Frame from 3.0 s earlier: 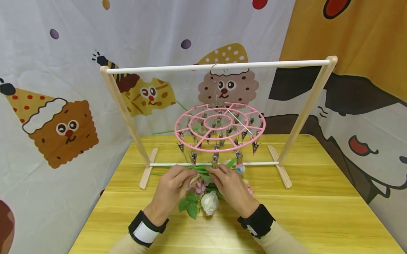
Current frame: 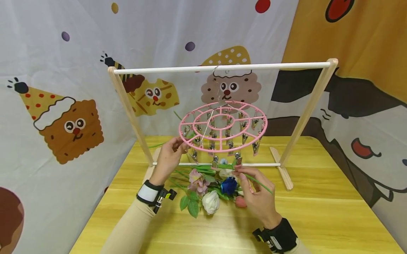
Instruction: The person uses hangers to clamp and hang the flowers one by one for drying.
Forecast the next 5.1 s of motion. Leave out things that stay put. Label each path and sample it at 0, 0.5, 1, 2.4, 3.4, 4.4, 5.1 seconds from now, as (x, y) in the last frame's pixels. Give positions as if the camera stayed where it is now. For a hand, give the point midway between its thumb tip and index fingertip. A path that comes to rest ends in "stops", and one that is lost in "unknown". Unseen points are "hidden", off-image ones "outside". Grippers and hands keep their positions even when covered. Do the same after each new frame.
light blue flower with long stem: (237, 169) (236, 171) (234, 169) (211, 167) (198, 161) (196, 157) (188, 158)
left hand: (190, 141) (193, 141) (194, 141) (200, 146) (200, 151) (202, 150) (197, 146)
right hand: (242, 174) (243, 176) (245, 174) (218, 172) (211, 168) (210, 165) (215, 177)

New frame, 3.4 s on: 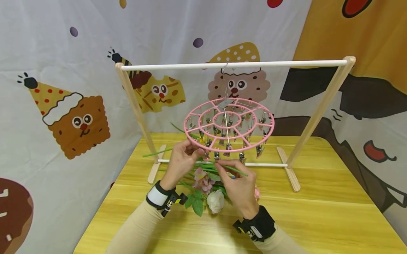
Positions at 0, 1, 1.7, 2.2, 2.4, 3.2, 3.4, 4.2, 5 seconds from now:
light blue flower with long stem: (211, 164) (208, 159) (199, 160) (191, 161) (196, 150) stops
left hand: (207, 150) (209, 149) (204, 145) (199, 142) (193, 143) (192, 182) (190, 186) (191, 189) (200, 180)
right hand: (218, 168) (217, 164) (221, 176) (228, 183) (234, 183) (233, 188) (228, 190) (209, 191) (204, 184)

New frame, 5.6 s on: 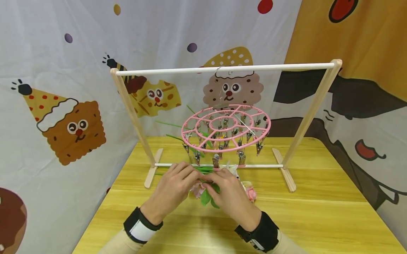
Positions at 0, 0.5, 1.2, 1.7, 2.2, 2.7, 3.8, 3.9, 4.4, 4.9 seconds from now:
white rose with leaves: (209, 198) (212, 198) (214, 202) (208, 197) (202, 194) (195, 196) (193, 187) (192, 187) (196, 180) (200, 176)
left hand: (202, 181) (191, 161) (186, 147) (191, 145) (194, 145) (198, 151) (205, 160) stops
right hand: (204, 184) (211, 185) (215, 180) (217, 178) (217, 180) (219, 179) (218, 176) (218, 175) (219, 172) (220, 172)

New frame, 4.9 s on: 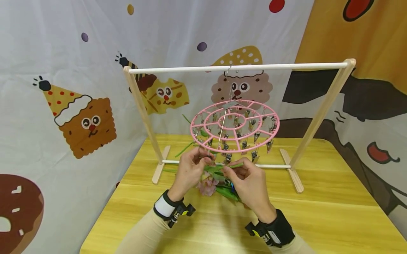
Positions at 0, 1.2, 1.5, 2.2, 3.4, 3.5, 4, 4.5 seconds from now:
white rose with leaves: (207, 174) (208, 171) (210, 171) (204, 169) (197, 156) stops
left hand: (214, 158) (217, 158) (217, 156) (207, 152) (193, 142) (192, 142) (191, 163) (198, 180)
right hand: (228, 169) (226, 169) (225, 170) (226, 175) (235, 186) (236, 185) (234, 185) (220, 189)

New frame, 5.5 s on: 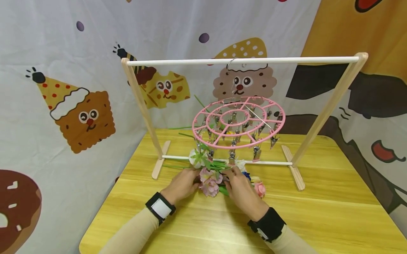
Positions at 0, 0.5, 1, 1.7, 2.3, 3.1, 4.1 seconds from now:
dark blue rose: (246, 176) hidden hidden (233, 182) (236, 187) (241, 196) (222, 189)
left hand: (202, 183) (203, 184) (203, 186) (199, 177) (213, 174) (221, 161) (223, 156)
right hand: (226, 179) (232, 178) (234, 180) (232, 185) (222, 179) (240, 167) (240, 166)

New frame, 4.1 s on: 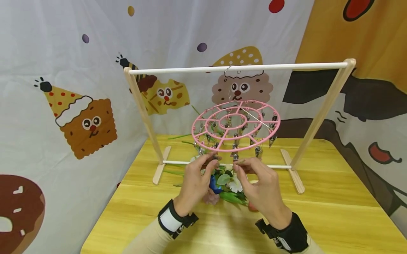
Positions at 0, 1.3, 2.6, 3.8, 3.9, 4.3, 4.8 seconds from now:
dark blue rose: (216, 185) (218, 184) (204, 180) (208, 175) (207, 175) (201, 172) (196, 165)
left hand: (221, 158) (221, 160) (213, 159) (216, 159) (215, 159) (208, 154) (200, 147)
right hand: (237, 168) (238, 170) (237, 171) (232, 172) (231, 172) (232, 178) (240, 184)

